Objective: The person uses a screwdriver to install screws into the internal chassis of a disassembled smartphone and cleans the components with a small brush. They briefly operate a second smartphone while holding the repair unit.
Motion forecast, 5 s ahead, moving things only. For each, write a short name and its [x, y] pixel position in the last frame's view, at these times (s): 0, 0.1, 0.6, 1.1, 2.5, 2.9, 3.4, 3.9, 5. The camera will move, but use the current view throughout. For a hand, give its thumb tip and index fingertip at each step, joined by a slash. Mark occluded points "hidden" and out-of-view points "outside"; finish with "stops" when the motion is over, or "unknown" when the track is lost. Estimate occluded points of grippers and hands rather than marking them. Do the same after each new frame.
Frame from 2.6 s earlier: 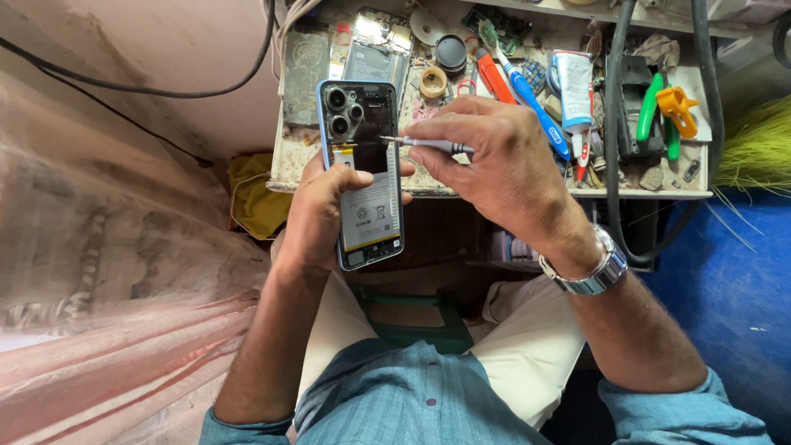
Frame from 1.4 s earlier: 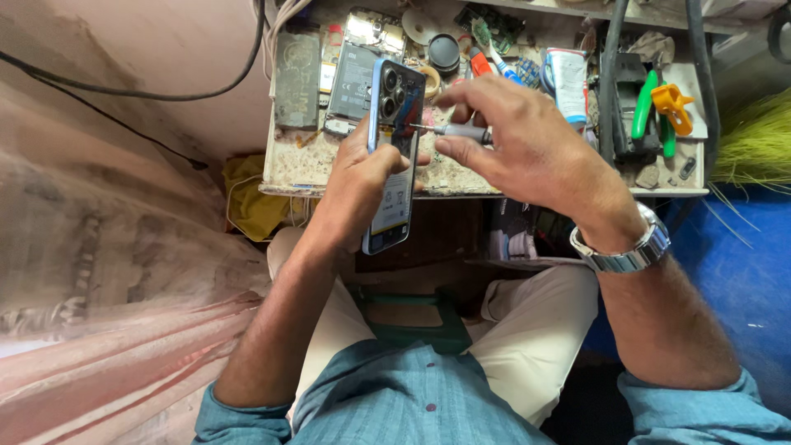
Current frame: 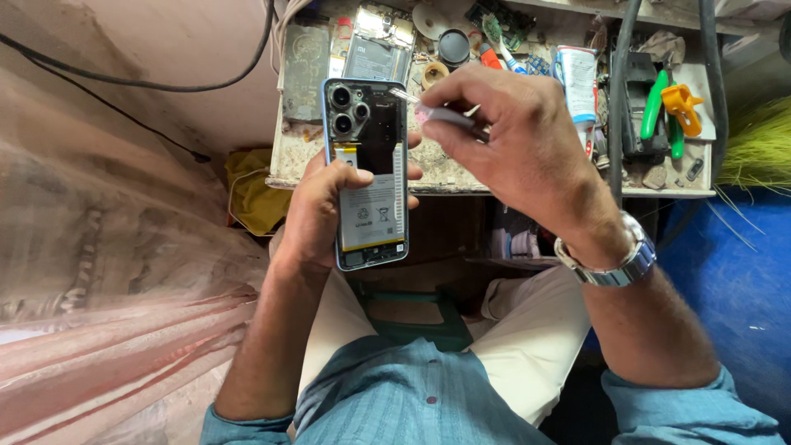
blue smartphone with back cover removed: [367, 173] [370, 174] [376, 178] [388, 181] [402, 165] [376, 163] [373, 161] [378, 161] [382, 168]
silver precision screwdriver: [441, 114] [432, 120] [430, 118] [451, 121] [476, 106] [492, 120] [487, 116] [481, 111] [521, 107]
left hand: [357, 174]/[388, 129] [362, 177]/[392, 135] [372, 181]/[395, 141] [391, 182]/[408, 141] [406, 156]/[426, 133] [367, 163]/[395, 119] [364, 161]/[392, 115] [366, 162]/[398, 115] [373, 169]/[403, 117]
right hand: [432, 130]/[436, 105] [415, 134]/[416, 111] [406, 128]/[407, 104] [424, 129]/[437, 94] [449, 119]/[461, 78] [476, 125]/[472, 110] [462, 137]/[465, 132] [462, 119]/[465, 84] [511, 119]/[536, 108]

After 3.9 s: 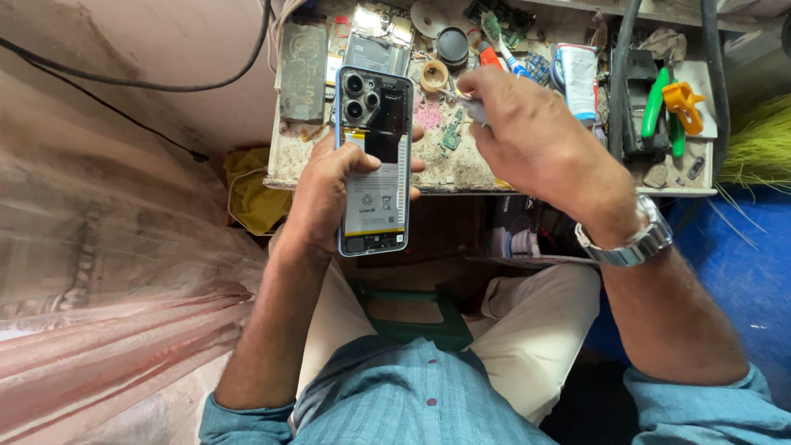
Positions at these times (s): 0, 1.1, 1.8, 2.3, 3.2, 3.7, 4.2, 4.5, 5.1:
blue smartphone with back cover removed: [374, 161] [379, 167] [374, 161] [372, 163] [358, 171] [338, 148] [370, 177] [396, 206] [403, 215]
silver precision screwdriver: [475, 109] [515, 106] [477, 129] stops
smartphone in orange case: hidden hidden hidden hidden [519, 303] [491, 254] [490, 263] [484, 259] [479, 263]
left hand: [362, 161]/[394, 115] [369, 168]/[399, 117] [363, 164]/[392, 113] [363, 165]/[392, 115] [351, 172]/[383, 120] [325, 154]/[357, 100] [364, 181]/[398, 131] [390, 213]/[426, 167] [398, 220]/[433, 175]
right hand: [457, 118]/[460, 83] [507, 118]/[532, 107] outside outside [571, 297]/[506, 264] [503, 303]/[487, 243] [493, 325]/[493, 248] [496, 327]/[487, 247] [499, 275]/[472, 257]

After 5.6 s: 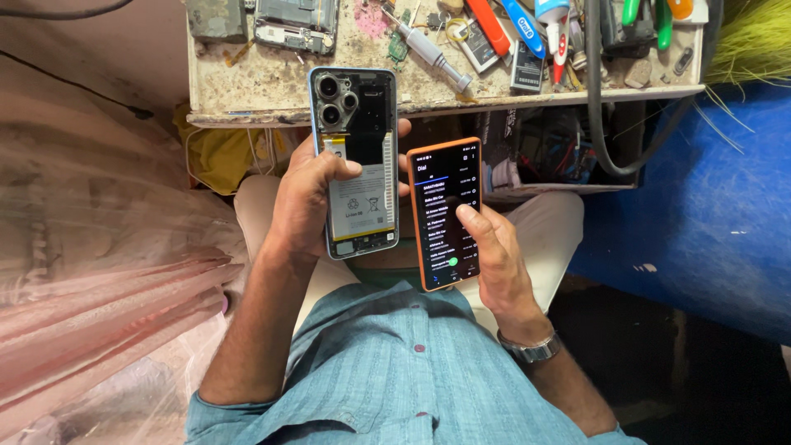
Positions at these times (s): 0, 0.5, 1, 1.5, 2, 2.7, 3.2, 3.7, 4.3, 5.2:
blue smartphone with back cover removed: [355, 162] [354, 160] [343, 157] [328, 144] [327, 144] [315, 141] [301, 119] [278, 113] [296, 115] [301, 117]
silver precision screwdriver: [426, 48] [426, 48] [426, 48] [426, 48] [426, 48] [426, 48] [426, 48] [426, 48] [426, 48] [449, 8]
smartphone in orange case: [446, 214] [446, 212] [439, 212] [430, 206] [430, 204] [447, 232] [442, 229] [349, 426] hidden hidden
left hand: [351, 169]/[384, 115] [351, 167]/[384, 113] [337, 162]/[369, 104] [321, 152]/[354, 93] [320, 150]/[357, 94] [303, 148]/[337, 84] [288, 128]/[320, 60] [268, 115]/[298, 49] [283, 117]/[318, 52] [289, 121]/[317, 54]
right hand: [467, 207]/[436, 208] [456, 214]/[435, 208] [479, 221]/[445, 207] [465, 266]/[443, 185] [457, 264]/[443, 185] [508, 213]/[437, 207] [504, 297]/[437, 225] [415, 361]/[413, 394] [392, 94]/[416, 63] [437, 17]/[451, 9]

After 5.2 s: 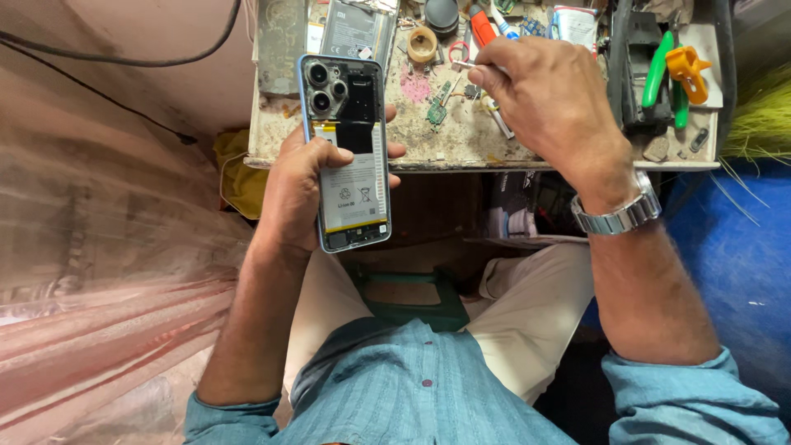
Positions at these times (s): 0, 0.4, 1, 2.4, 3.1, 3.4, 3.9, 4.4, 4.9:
blue smartphone with back cover removed: [347, 152] [353, 156] [355, 157] [373, 155] [390, 139] [391, 140] [346, 149] [355, 151] [363, 158]
silver precision screwdriver: [492, 70] [465, 80] [402, 104] [418, 91] [458, 75] [467, 73] [487, 103] [473, 63] [403, 68]
left hand: [338, 156]/[367, 98] [343, 158]/[373, 105] [348, 157]/[371, 107] [380, 145]/[390, 92] [396, 128]/[408, 68] [395, 129]/[405, 66] [342, 148]/[363, 90] [348, 153]/[371, 97] [359, 158]/[382, 103]
right hand: [477, 72]/[489, 65] [457, 64]/[469, 58] [393, 120]/[395, 88] [399, 109]/[403, 67] [426, 81]/[431, 30] [434, 92]/[444, 60] [465, 107]/[467, 101] [457, 79]/[455, 44] [384, 84]/[386, 54]

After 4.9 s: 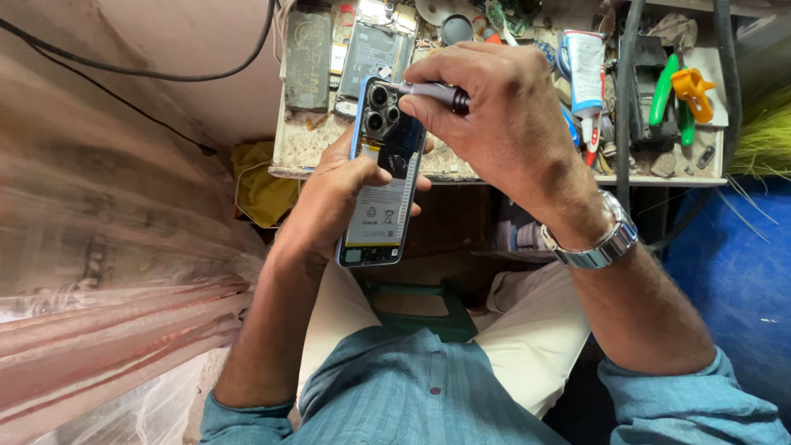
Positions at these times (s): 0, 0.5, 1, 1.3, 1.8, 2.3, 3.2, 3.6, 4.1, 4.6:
blue smartphone with back cover removed: [382, 172] [386, 170] [397, 163] [398, 161] [401, 161] [377, 161] [380, 159] [381, 161] [385, 162] [396, 141]
silver precision screwdriver: [431, 93] [451, 94] [459, 90] [465, 87] [490, 96] [509, 103] [439, 135] [415, 131] [425, 137] [455, 113]
left hand: [379, 172]/[401, 120] [390, 165]/[407, 117] [401, 155]/[420, 102] [404, 150]/[421, 96] [406, 152]/[419, 92] [375, 158]/[396, 108] [372, 160]/[396, 115] [373, 162]/[390, 115] [385, 152]/[402, 104] [407, 129]/[423, 65]
right hand: [407, 103]/[410, 76] [413, 98]/[440, 91] [438, 100]/[457, 80] [441, 89]/[446, 52] [447, 84]/[455, 53] [485, 108]/[485, 91] [428, 151]/[432, 120] [398, 140]/[399, 111] [412, 145]/[417, 125] [430, 113]/[432, 81]

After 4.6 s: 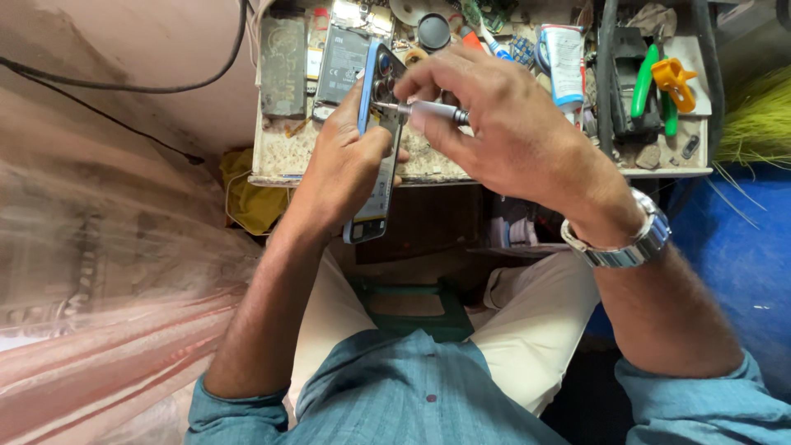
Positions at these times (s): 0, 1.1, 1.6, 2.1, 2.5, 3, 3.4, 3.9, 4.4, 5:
blue smartphone with back cover removed: [376, 141] [367, 135] [353, 144] [363, 146] [367, 149] [369, 148] [374, 149] [394, 133] [395, 135] [344, 128]
silver precision screwdriver: [429, 110] [477, 102] [448, 110] [417, 118] [411, 123] [414, 125] [425, 126] [454, 110] [441, 110] [492, 109]
left hand: [385, 128]/[398, 64] [367, 129]/[382, 77] [347, 144]/[371, 94] [353, 146]/[379, 102] [361, 147]/[380, 106] [369, 146]/[387, 103] [377, 140]/[385, 74] [404, 120]/[421, 68] [400, 125]/[417, 71] [316, 93]/[364, 75]
right hand: [404, 111]/[404, 79] [454, 108]/[455, 87] [462, 127]/[469, 119] [403, 133]/[403, 104] [391, 133]/[387, 107] [395, 139]/[392, 114] [406, 132]/[410, 108] [431, 110]/[430, 80] [432, 105]/[435, 83] [471, 113]/[471, 102]

